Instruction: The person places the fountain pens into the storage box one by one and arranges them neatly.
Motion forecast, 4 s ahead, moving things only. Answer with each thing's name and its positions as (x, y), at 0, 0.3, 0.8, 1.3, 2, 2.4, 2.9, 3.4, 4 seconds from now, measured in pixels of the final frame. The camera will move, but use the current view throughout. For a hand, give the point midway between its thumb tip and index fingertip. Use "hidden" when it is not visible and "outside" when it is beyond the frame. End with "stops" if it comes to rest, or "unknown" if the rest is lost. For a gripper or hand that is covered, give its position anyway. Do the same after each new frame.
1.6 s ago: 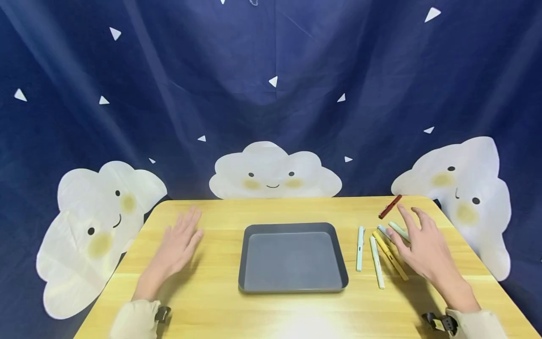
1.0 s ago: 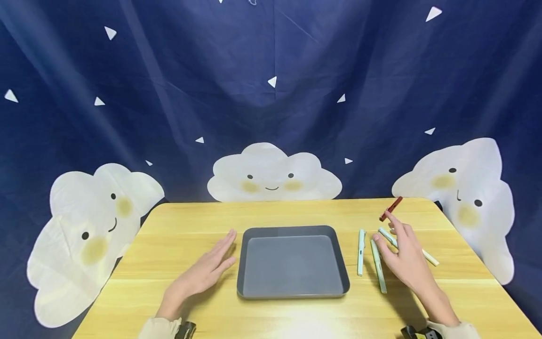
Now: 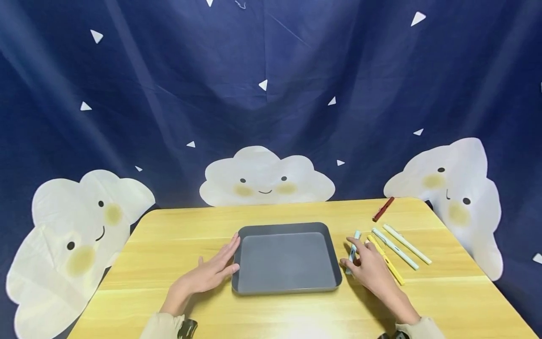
light blue fountain pen: (353, 252) (353, 253) (355, 252) (354, 243) (347, 239) (331, 235) (312, 232) (294, 229) (273, 233)
right hand: (344, 251) (343, 260) (350, 258) (351, 248) (344, 244) (329, 242) (309, 239) (292, 235) (270, 241)

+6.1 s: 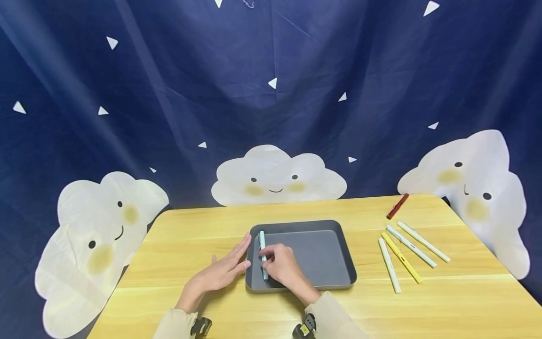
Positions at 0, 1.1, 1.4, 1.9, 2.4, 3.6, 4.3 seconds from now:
right hand: (260, 260) (264, 256) (272, 254) (288, 255) (314, 258) (374, 258) (378, 271)

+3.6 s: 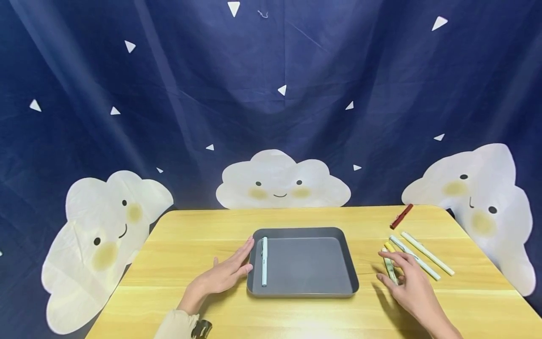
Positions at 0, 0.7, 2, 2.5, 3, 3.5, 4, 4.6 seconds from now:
pale green fountain pen: (391, 274) (389, 273) (382, 250) (374, 235) (360, 224) (345, 221) (331, 227) (316, 238)
right hand: (377, 266) (381, 280) (378, 256) (371, 241) (357, 231) (344, 227) (330, 235) (313, 246)

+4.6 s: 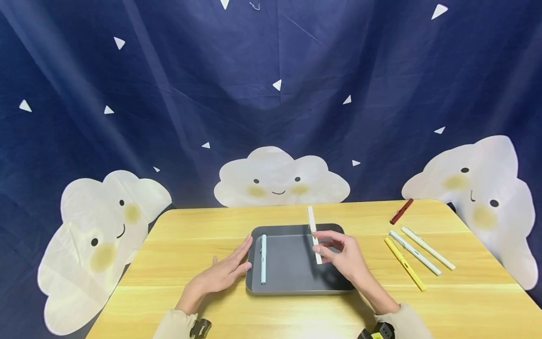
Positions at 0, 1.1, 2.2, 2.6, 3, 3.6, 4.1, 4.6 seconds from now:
pale green fountain pen: (314, 235) (285, 248) (276, 256) stops
right hand: (312, 243) (282, 255) (270, 263) (272, 265) (271, 265) (286, 260) (306, 260) (344, 260)

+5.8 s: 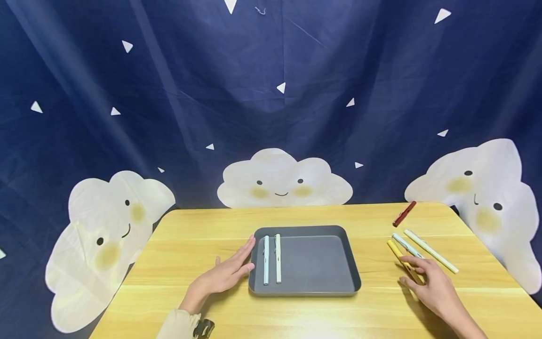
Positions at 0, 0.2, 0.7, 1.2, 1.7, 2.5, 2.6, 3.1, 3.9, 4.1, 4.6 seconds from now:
yellow fountain pen: (407, 266) (407, 266) (405, 266) (403, 264) (400, 259) (391, 247) (388, 245) (375, 240) (360, 236) (355, 236) (343, 235)
right hand: (400, 272) (401, 272) (401, 273) (402, 269) (400, 264) (387, 254) (384, 253) (372, 248) (359, 244) (354, 244) (341, 243)

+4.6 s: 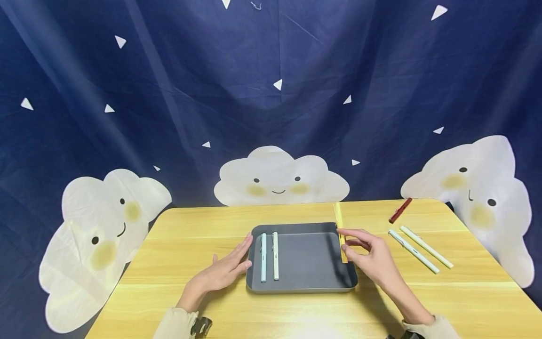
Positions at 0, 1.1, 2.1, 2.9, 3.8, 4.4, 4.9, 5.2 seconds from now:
yellow fountain pen: (340, 233) (311, 236) (294, 249) (289, 253) stops
right hand: (338, 240) (309, 244) (292, 255) (287, 261) (286, 262) (288, 260) (300, 259) (311, 259)

